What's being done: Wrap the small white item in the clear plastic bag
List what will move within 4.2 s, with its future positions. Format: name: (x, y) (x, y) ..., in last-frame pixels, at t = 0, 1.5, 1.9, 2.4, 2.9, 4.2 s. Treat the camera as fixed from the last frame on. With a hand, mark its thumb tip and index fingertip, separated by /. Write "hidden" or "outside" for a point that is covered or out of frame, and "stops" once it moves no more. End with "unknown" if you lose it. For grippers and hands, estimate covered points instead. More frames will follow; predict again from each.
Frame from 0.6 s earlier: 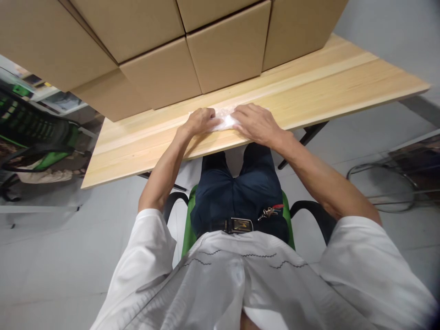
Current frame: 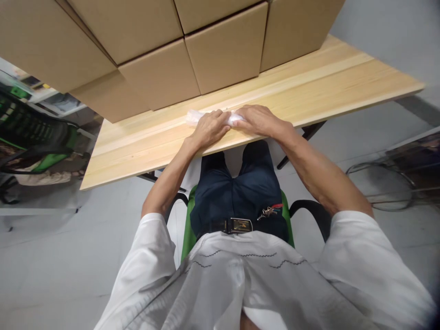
clear plastic bag: (230, 118) (229, 115) (228, 116) (229, 118) (223, 115) (212, 123)
left hand: (230, 128)/(230, 120) (227, 116)/(226, 109) (233, 123)/(230, 110) (227, 123)/(227, 106) (220, 106)/(218, 103) (220, 108)/(215, 114)
right hand: (231, 122)/(232, 122) (231, 107)/(235, 114) (231, 111)/(237, 117) (230, 113)/(241, 119) (220, 113)/(228, 116) (208, 121)/(206, 105)

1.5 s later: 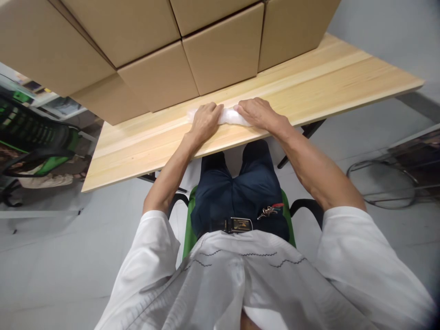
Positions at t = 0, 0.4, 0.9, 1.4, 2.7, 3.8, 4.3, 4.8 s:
clear plastic bag: (228, 115) (227, 116) (227, 118) (222, 115) (210, 123) (201, 121) stops
left hand: (225, 116)/(224, 109) (231, 123)/(228, 110) (225, 123)/(225, 106) (218, 107)/(216, 103) (218, 109)/(213, 115) (212, 121)/(204, 116) (199, 118)/(194, 119) (203, 126)/(197, 122)
right hand: (229, 107)/(233, 114) (229, 111)/(236, 117) (228, 113)/(239, 119) (218, 114)/(227, 116) (206, 121)/(204, 106) (222, 116)/(218, 115) (202, 115)/(193, 111) (198, 114)/(200, 121)

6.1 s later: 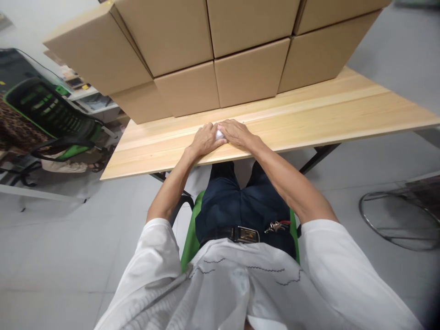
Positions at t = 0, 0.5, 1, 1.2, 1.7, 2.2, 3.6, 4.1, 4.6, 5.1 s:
clear plastic bag: (219, 134) (219, 132) (222, 130) (224, 130) (217, 136) (222, 131) (227, 126) (226, 126) (226, 129) (224, 132)
left hand: (224, 140)/(219, 129) (224, 140)/(218, 129) (224, 140)/(218, 131) (224, 140)/(219, 130) (222, 138)/(222, 129) (223, 139)/(219, 132) (235, 126)/(225, 121) (226, 131)/(225, 122) (228, 132)/(224, 126) (212, 120)/(220, 115)
right hand: (219, 126)/(216, 130) (221, 125)/(219, 131) (229, 123)/(226, 125) (233, 112)/(231, 105) (216, 129)/(213, 129) (227, 122)/(225, 127) (262, 123)/(260, 127) (263, 124)/(260, 130) (266, 127)/(263, 128) (271, 121)/(268, 113)

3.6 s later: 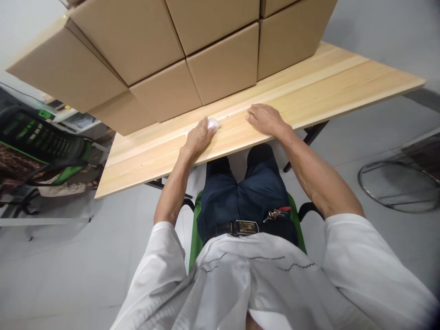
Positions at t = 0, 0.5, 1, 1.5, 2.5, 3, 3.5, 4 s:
left hand: (220, 122)/(210, 118) (212, 128)/(210, 119) (215, 130)/(210, 123) (197, 119)/(204, 114) (201, 119)/(209, 127) (198, 118)/(205, 127) (218, 133)/(212, 118) (212, 134)/(205, 120)
right hand: (247, 115)/(246, 119) (248, 116)/(247, 121) (251, 118)/(249, 120) (255, 112)/(252, 103) unknown

